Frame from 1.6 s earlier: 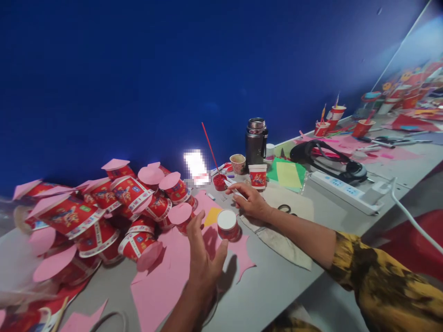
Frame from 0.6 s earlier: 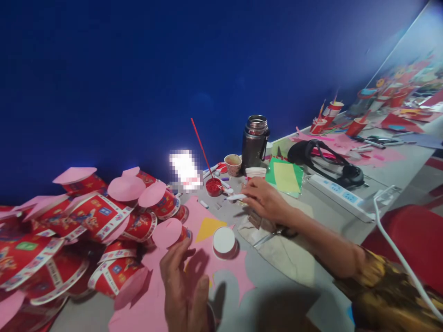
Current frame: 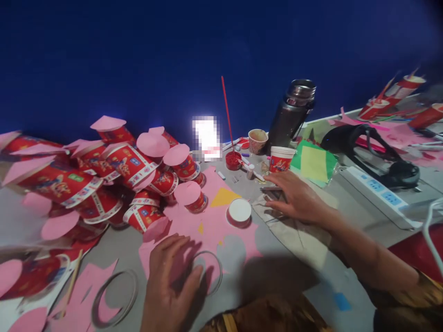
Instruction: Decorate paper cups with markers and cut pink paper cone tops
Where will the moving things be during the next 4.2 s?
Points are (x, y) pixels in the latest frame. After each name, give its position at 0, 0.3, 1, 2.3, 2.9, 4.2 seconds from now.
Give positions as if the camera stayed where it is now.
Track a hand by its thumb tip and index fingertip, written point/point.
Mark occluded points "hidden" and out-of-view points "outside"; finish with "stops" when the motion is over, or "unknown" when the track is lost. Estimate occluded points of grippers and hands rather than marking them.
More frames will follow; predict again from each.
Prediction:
short upside-down red paper cup with white base: (239, 213) (239, 213) (240, 212) (251, 195) (248, 189) (242, 185)
thin grey ring template: (206, 273) (206, 273) (190, 286) (193, 287) (189, 283) (192, 267)
pink paper sheet with circular cutouts: (221, 238) (221, 238) (221, 238) (225, 246) (224, 244) (222, 254)
white marker with blue end: (272, 189) (275, 189) (282, 187) stops
left hand: (195, 259)/(190, 240) (207, 287)/(195, 244) (194, 295)/(193, 255) (203, 259)/(190, 234) (199, 282)/(199, 244) (195, 277)/(178, 242)
right hand: (266, 201)/(262, 179) (253, 225)/(244, 189) (242, 221)/(234, 197) (248, 204)/(246, 181) (244, 196)/(245, 177) (247, 278)/(252, 273)

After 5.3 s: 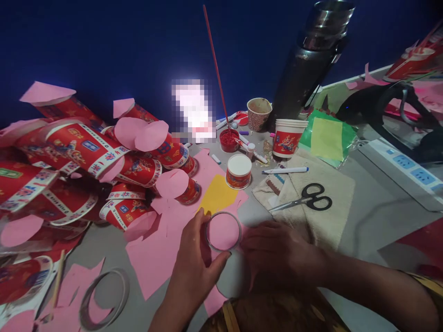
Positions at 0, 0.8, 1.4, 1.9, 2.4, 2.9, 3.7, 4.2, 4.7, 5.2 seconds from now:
white marker with blue end: (286, 171) (286, 171) (286, 171) (286, 171) (286, 171) (286, 171) (286, 171) (279, 169) (287, 181) (278, 171)
left hand: (219, 245)/(204, 212) (226, 248)/(211, 212) (224, 250)/(213, 214) (222, 248)/(211, 212) (219, 244)/(208, 210) (214, 246)/(218, 229) (216, 255)/(228, 248) (213, 257)/(229, 251) (211, 259)/(228, 252) (212, 256)/(229, 247)
right hand: (251, 268)/(250, 265) (252, 268)/(244, 263) (254, 265)/(247, 268) (254, 266)/(245, 267) (255, 266)/(254, 266) (251, 269)/(253, 266) (279, 197)/(273, 199) (290, 170)/(290, 171) (293, 189)/(287, 186) (279, 165)/(280, 167)

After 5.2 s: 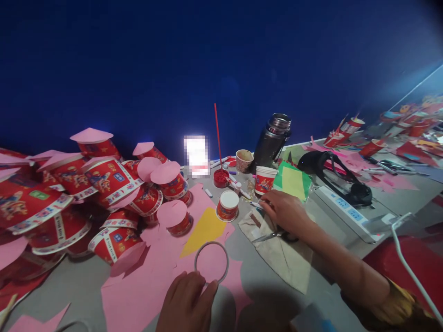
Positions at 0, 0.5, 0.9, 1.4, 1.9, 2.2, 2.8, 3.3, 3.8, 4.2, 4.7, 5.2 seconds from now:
white marker with blue end: (260, 207) (264, 208) (266, 209) (270, 210) stops
white marker with red tip: (240, 190) (238, 189) (264, 199) (243, 264) (225, 259) (221, 260) (219, 263) (225, 261) (223, 246) (205, 238) (215, 268) (219, 274)
left hand: (199, 295)/(217, 283) (201, 295)/(218, 285) (203, 299)/(214, 285) (203, 299)/(214, 289) (207, 306)/(214, 291) (205, 304)/(213, 292) (204, 307)/(213, 289) (202, 296)/(211, 293) (203, 297)/(212, 290) (203, 300)/(213, 290) (209, 308)/(211, 292) (203, 299)/(213, 290)
right hand: (261, 202)/(262, 203) (246, 193)/(245, 194) (273, 211)/(261, 192) (237, 265)/(226, 261) (220, 260)/(216, 262) (216, 261)/(212, 262) (214, 263)/(211, 269) (219, 260)/(222, 266) (216, 248)/(224, 249) (206, 241)/(210, 238) (212, 269)/(210, 264) (209, 283)/(208, 281)

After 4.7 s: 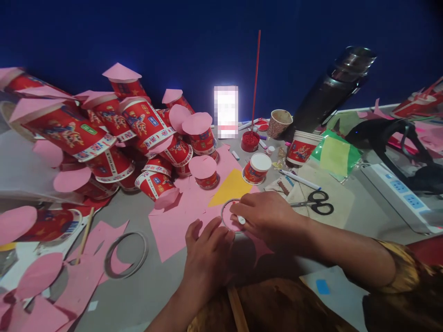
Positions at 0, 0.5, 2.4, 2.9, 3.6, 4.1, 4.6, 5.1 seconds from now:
pink paper sheet with circular cutouts: (235, 231) (235, 231) (235, 231) (238, 226) (224, 228) (228, 217) (230, 228) (230, 222)
white marker with red tip: (239, 219) (243, 224) (276, 153) (274, 167) stops
black-handled scissors: (310, 203) (310, 203) (310, 203) (310, 203) (333, 200) (275, 202) (280, 213) (268, 224)
right hand: (236, 219)/(233, 215) (233, 228)/(232, 227) (276, 161)/(277, 165) (318, 180)/(310, 182) (320, 217)/(306, 207) (258, 226)/(259, 215) (268, 238)/(271, 233) (259, 245)/(269, 245)

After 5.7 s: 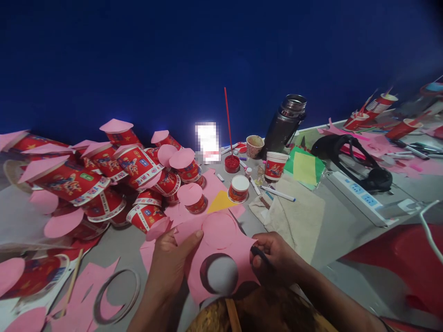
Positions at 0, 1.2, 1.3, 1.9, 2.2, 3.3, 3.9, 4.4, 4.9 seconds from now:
pink paper sheet with circular cutouts: (215, 247) (208, 251) (208, 251) (208, 253) (207, 254) (202, 257) (213, 239) (223, 242) hidden
black-handled scissors: (252, 246) (251, 250) (251, 250) (250, 251) (251, 254) (252, 262) (263, 225) (282, 232) (266, 244)
left hand: (205, 229)/(202, 225) (206, 230)/(199, 230) (206, 230)/(199, 230) (205, 232)/(198, 235) unknown
right hand: (245, 262)/(258, 261) (247, 271)/(260, 271) (247, 271)/(260, 271) (248, 270)/(259, 273) (251, 274)/(262, 274) (252, 279)/(263, 275) (236, 241)/(243, 227) (246, 246)/(251, 233) (256, 276)/(261, 277)

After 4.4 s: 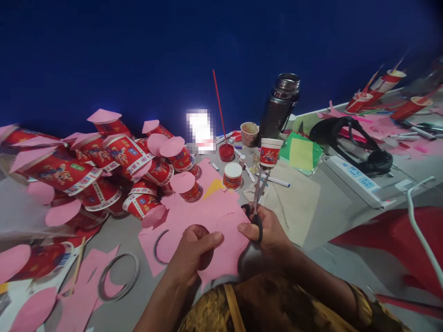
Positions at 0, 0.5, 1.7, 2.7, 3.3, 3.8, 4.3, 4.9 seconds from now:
pink paper sheet with circular cutouts: (215, 226) hidden (192, 218) (191, 223) (191, 222) (190, 223) stops
black-handled scissors: (255, 207) (243, 230) (239, 225) (241, 234) (241, 235) (242, 237) stops
right hand: (234, 228)/(241, 217) (243, 255)/(250, 257) (233, 247)/(247, 252) (244, 258)/(250, 257) (242, 260)/(252, 258) (245, 265)/(255, 262) (245, 266)/(255, 265) (246, 269)/(258, 262)

